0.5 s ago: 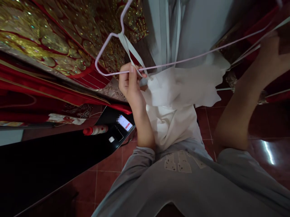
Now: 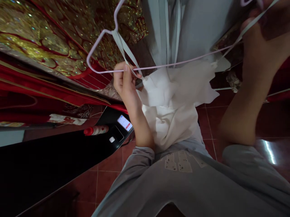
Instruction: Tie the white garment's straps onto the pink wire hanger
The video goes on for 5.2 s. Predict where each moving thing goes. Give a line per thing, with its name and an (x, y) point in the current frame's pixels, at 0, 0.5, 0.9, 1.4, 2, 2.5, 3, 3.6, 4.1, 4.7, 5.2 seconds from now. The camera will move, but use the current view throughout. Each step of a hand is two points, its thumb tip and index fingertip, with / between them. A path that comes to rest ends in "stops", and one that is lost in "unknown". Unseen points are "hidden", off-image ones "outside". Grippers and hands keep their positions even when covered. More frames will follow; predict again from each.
pink wire hanger: (179, 63) (181, 61) (171, 67) (174, 68) (175, 68) (172, 68) (183, 64) (181, 65) (180, 66) (180, 67) (183, 68)
left hand: (126, 62)/(131, 69) (130, 62)/(138, 70) (140, 69)/(134, 71) (138, 75)/(141, 77) (73, 49)/(85, 26) (121, 63)/(132, 67) (132, 64)/(144, 75) (124, 61)/(135, 74) (122, 63)/(135, 74) (126, 70)/(130, 70) (99, 78)/(95, 66)
right hand: (249, 24)/(260, 1) (190, 68)/(194, 41) (179, 76)/(172, 67) (181, 75)/(174, 69) (183, 74)/(175, 69) (180, 77)/(172, 68) (222, 59)/(235, 46) (219, 61)/(219, 53) (287, 36)/outside (191, 66)/(189, 55) (194, 67)/(194, 52)

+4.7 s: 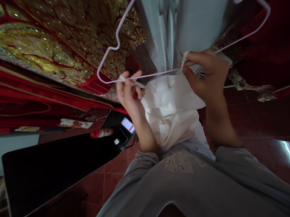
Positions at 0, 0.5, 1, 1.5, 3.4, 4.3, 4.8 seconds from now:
pink wire hanger: (173, 71) (175, 71) (176, 71) (175, 72) (175, 69) (169, 73) (166, 72)
left hand: (124, 76)/(128, 76) (101, 85)/(97, 75) (122, 52)/(121, 59) (122, 52)/(120, 47) (124, 72)/(127, 77) (116, 66)/(125, 62) (107, 84)/(106, 85)
right hand: (184, 68)/(180, 59) (186, 69)/(183, 56) (186, 71)/(182, 59) (182, 69)/(179, 62) (205, 40)/(207, 22) (173, 82)/(165, 72) (169, 82)/(161, 71)

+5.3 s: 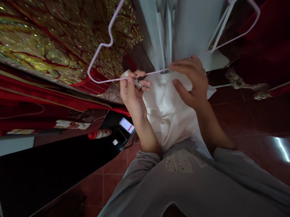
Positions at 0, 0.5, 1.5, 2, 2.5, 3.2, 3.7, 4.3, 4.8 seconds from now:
pink wire hanger: (168, 69) (173, 67) (173, 69) (175, 68) (174, 67) (175, 68) (177, 68) (173, 67) (173, 66)
left hand: (128, 74)/(134, 78) (128, 72)/(132, 79) (127, 72)/(133, 80) (132, 73)/(136, 80) (130, 86)/(127, 76) (85, 76)/(96, 60) (111, 51)/(126, 52) (124, 74)/(130, 77) (123, 73)/(132, 79)
right hand: (175, 82)/(170, 70) (209, 62)/(201, 64) (237, 27)/(240, 3) (240, 44)/(241, 30) (189, 70)/(181, 51) (184, 71)/(183, 56) (181, 72)/(181, 56) (196, 65)/(185, 52) unknown

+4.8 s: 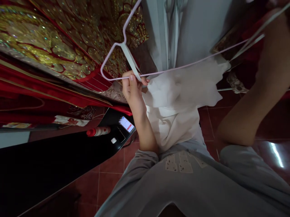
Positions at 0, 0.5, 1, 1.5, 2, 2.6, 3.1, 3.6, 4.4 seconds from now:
pink wire hanger: (179, 68) (178, 67) (170, 72) (171, 73) (167, 74) (180, 69) (177, 69) (178, 68) (178, 72)
white garment with straps: (174, 106) (172, 107) (173, 112) (174, 111) (169, 112) (175, 107) (174, 107) (175, 108) (172, 110)
left hand: (129, 71)/(137, 78) (131, 71)/(138, 77) (144, 78)/(137, 79) (107, 68)/(119, 59) (122, 74)/(118, 70) (130, 73)/(134, 76) (125, 71)/(131, 75) (131, 69)/(135, 75) (109, 74)/(97, 63)

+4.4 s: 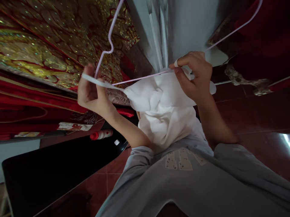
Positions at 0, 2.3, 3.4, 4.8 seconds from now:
left hand: (100, 80)/(89, 70) (124, 73)/(125, 77) (86, 75)/(86, 58) (119, 75)/(128, 78)
right hand: (177, 68)/(172, 73) (188, 57)/(190, 41) (166, 81)/(163, 82) (196, 61)/(193, 64)

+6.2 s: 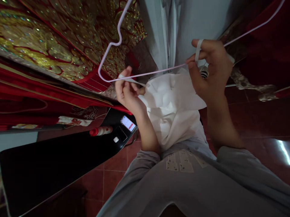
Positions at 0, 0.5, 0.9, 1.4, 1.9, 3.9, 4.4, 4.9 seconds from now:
left hand: (124, 78)/(125, 74) (106, 83)/(96, 76) (113, 73)/(106, 61) (118, 56)/(113, 63) (121, 56)/(98, 44) (129, 69)/(136, 72) (147, 76)/(141, 77) (111, 67)/(117, 64)
right hand: (191, 66)/(193, 45) (194, 67)/(198, 46) (191, 69)/(192, 52) (188, 71)/(187, 56) (185, 70)/(182, 61) (204, 57)/(205, 42) (177, 75)/(173, 69) (180, 73)/(174, 70)

